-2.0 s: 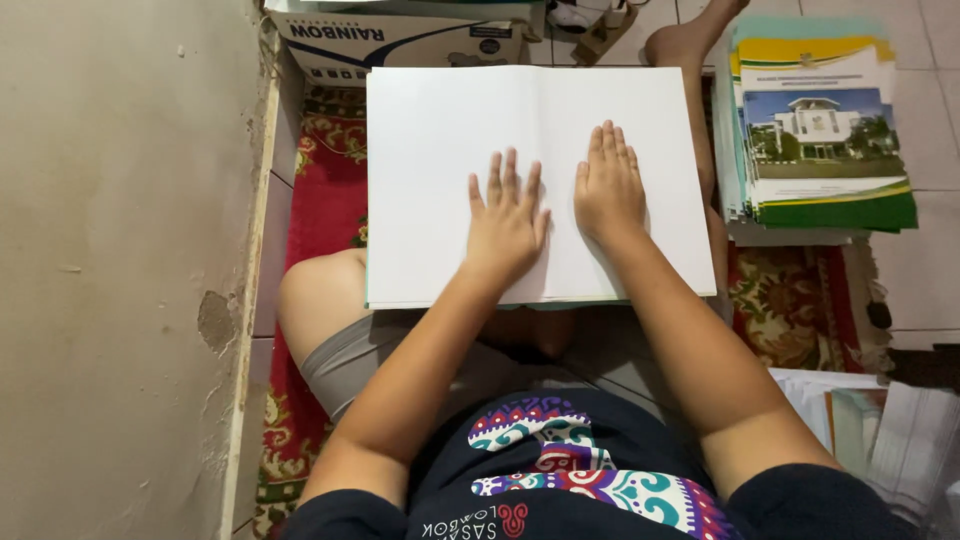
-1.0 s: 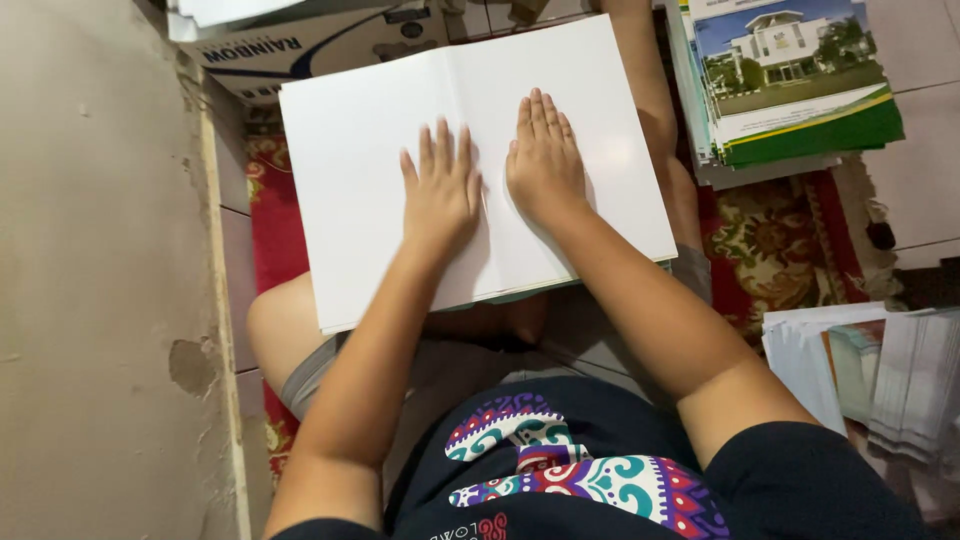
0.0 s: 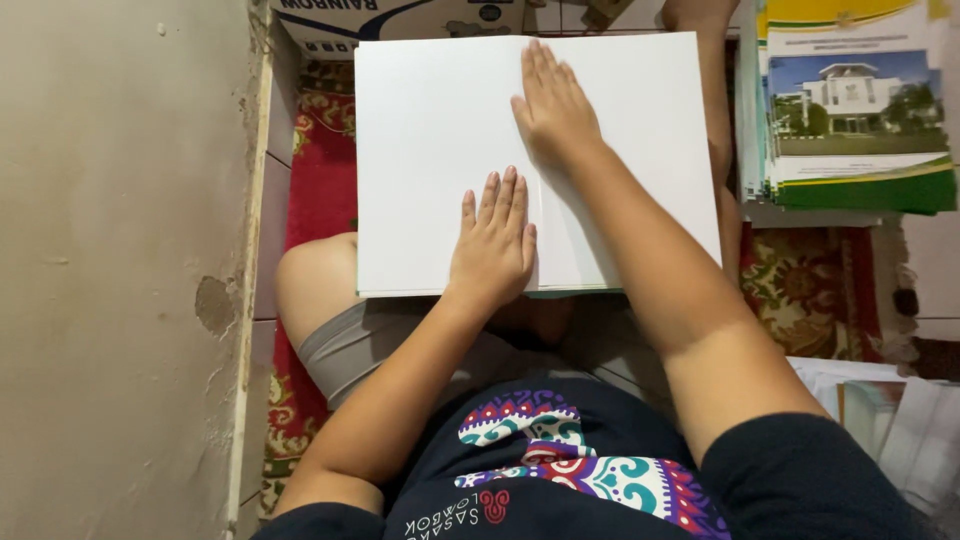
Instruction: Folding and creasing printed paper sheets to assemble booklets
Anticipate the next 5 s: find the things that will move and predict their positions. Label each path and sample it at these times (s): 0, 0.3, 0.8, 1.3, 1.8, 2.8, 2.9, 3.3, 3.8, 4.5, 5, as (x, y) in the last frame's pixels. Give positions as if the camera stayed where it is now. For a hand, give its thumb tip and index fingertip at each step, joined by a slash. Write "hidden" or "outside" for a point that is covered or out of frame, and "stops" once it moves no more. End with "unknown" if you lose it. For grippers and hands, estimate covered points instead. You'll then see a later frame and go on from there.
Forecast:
green and yellow printed folder sheet with building photo: (855, 100) (855, 100) (855, 100) (855, 100) (855, 100) (857, 149) (873, 143) (897, 91) outside (627, 164) (621, 165)
left hand: (532, 228)/(522, 181) (537, 228)/(527, 184) (586, 129)/(563, 84) (581, 131)/(561, 87) (584, 130)/(563, 84) (589, 127)/(570, 82) (591, 126)/(571, 81) (580, 126)/(560, 84) (527, 117)/(537, 83) (551, 137)/(552, 99) (555, 140)/(547, 100)
right hand: (513, 104)/(524, 55) (563, 235)/(568, 186) (726, 239)/(732, 202) (708, 296)/(747, 235) (848, 225)/(835, 213) (958, 193)/(959, 188) outside outside outside (749, 269)/(756, 275) (752, 244)/(760, 245)

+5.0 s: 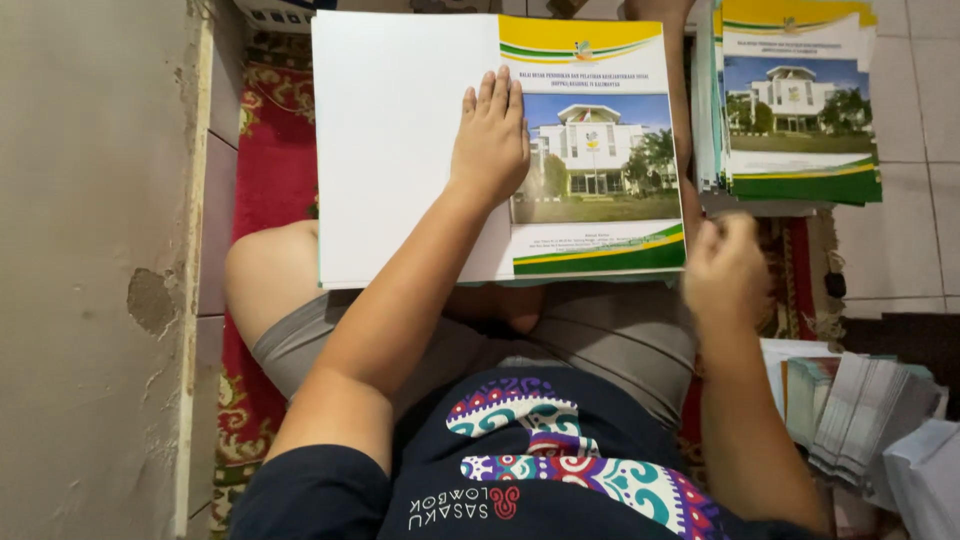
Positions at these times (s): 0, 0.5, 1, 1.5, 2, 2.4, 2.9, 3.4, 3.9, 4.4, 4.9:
left hand: (524, 122)/(516, 80) (584, 233)/(583, 177) (549, 148)/(540, 104) (542, 150)/(537, 105) (544, 148)/(536, 105) (543, 157)/(536, 113) (551, 57)/(531, 11) (558, 197)/(552, 151) (564, 225)/(574, 171) (575, 223)/(573, 175) (574, 222)/(566, 173)
right hand: (710, 227)/(716, 228) (614, 169)/(618, 160) (607, 168)/(619, 156) (649, 195)/(684, 163) (586, 150)/(566, 118) (669, 46)/(700, 25) (592, 160)/(615, 112) (591, 155)/(614, 110) (667, 174)/(697, 150) (683, 168)/(692, 155) (695, 156)/(676, 145)

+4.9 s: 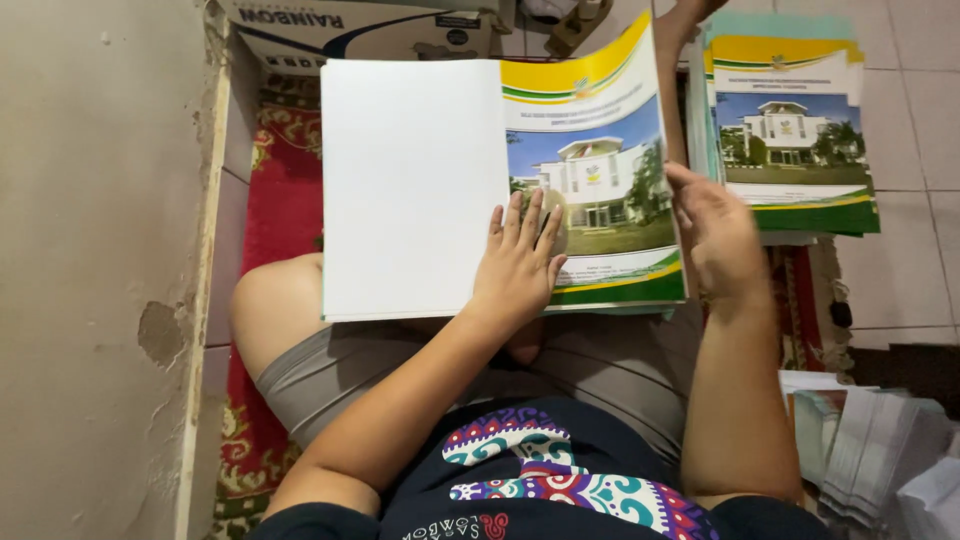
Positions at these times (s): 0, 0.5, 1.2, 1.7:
green and yellow printed folder sheet with building photo: (591, 177) (553, 164) (506, 187) (501, 184)
left hand: (567, 257)/(559, 210) (432, 192)/(449, 164) (492, 176)/(480, 134) (483, 172)/(470, 130)
right hand: (682, 196)/(663, 185) (516, 220)/(528, 174) (499, 220)/(498, 178) (497, 193)/(499, 148)

